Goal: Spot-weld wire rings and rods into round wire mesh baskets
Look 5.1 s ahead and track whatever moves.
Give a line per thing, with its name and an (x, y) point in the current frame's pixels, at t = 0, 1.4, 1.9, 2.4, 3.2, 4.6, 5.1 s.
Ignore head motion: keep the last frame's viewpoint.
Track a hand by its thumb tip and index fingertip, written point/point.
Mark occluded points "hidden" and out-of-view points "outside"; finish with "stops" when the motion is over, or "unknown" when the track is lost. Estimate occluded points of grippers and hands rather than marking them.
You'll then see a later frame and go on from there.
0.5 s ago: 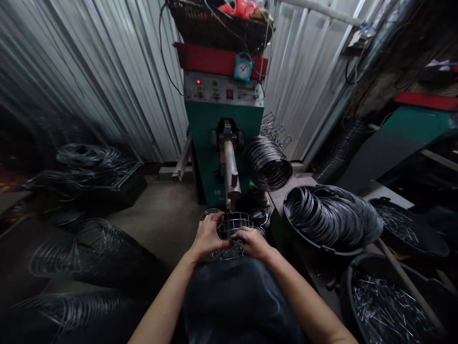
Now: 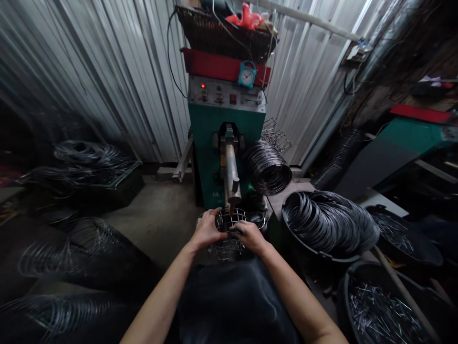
round wire ring basket: (229, 229) (224, 216) (221, 234) (234, 251) (234, 242) (230, 221) (227, 220)
wire grid welding jig: (229, 237) (226, 221) (224, 238) (234, 252) (235, 245) (231, 227) (229, 225)
short metal rod: hidden (270, 256) (254, 260) hidden hidden hidden hidden
left hand: (227, 234)/(221, 209) (220, 223)/(209, 199) (216, 245)/(204, 221) (228, 263)/(227, 230) (228, 253)/(225, 223) (227, 226)/(220, 203) (228, 219)/(218, 199)
right hand: (233, 233)/(228, 231) (271, 253)/(268, 253) (251, 267)/(247, 260) (243, 267)/(242, 259) (238, 258)/(230, 252) (239, 247)/(240, 243) (245, 265)/(246, 272)

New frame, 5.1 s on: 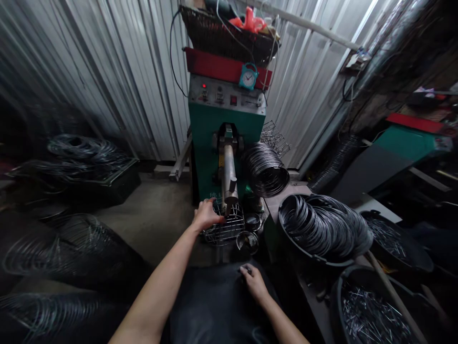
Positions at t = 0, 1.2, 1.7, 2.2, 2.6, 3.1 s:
round wire ring basket: (223, 221) (227, 231) (226, 224) (218, 232) (139, 314) (20, 227)
wire grid welding jig: (225, 226) (227, 237) (227, 233) (232, 235) (218, 251) (208, 253)
left hand: (225, 219)/(215, 199) (226, 234)/(218, 210) (222, 203)/(216, 209) (204, 238)/(207, 235) (130, 282)/(140, 279) (38, 244)/(51, 243)
right hand: (240, 266)/(240, 274) (253, 258)/(246, 261) (232, 205)/(233, 210) (233, 205)/(235, 210) (224, 232)/(228, 235) (220, 242)/(221, 245)

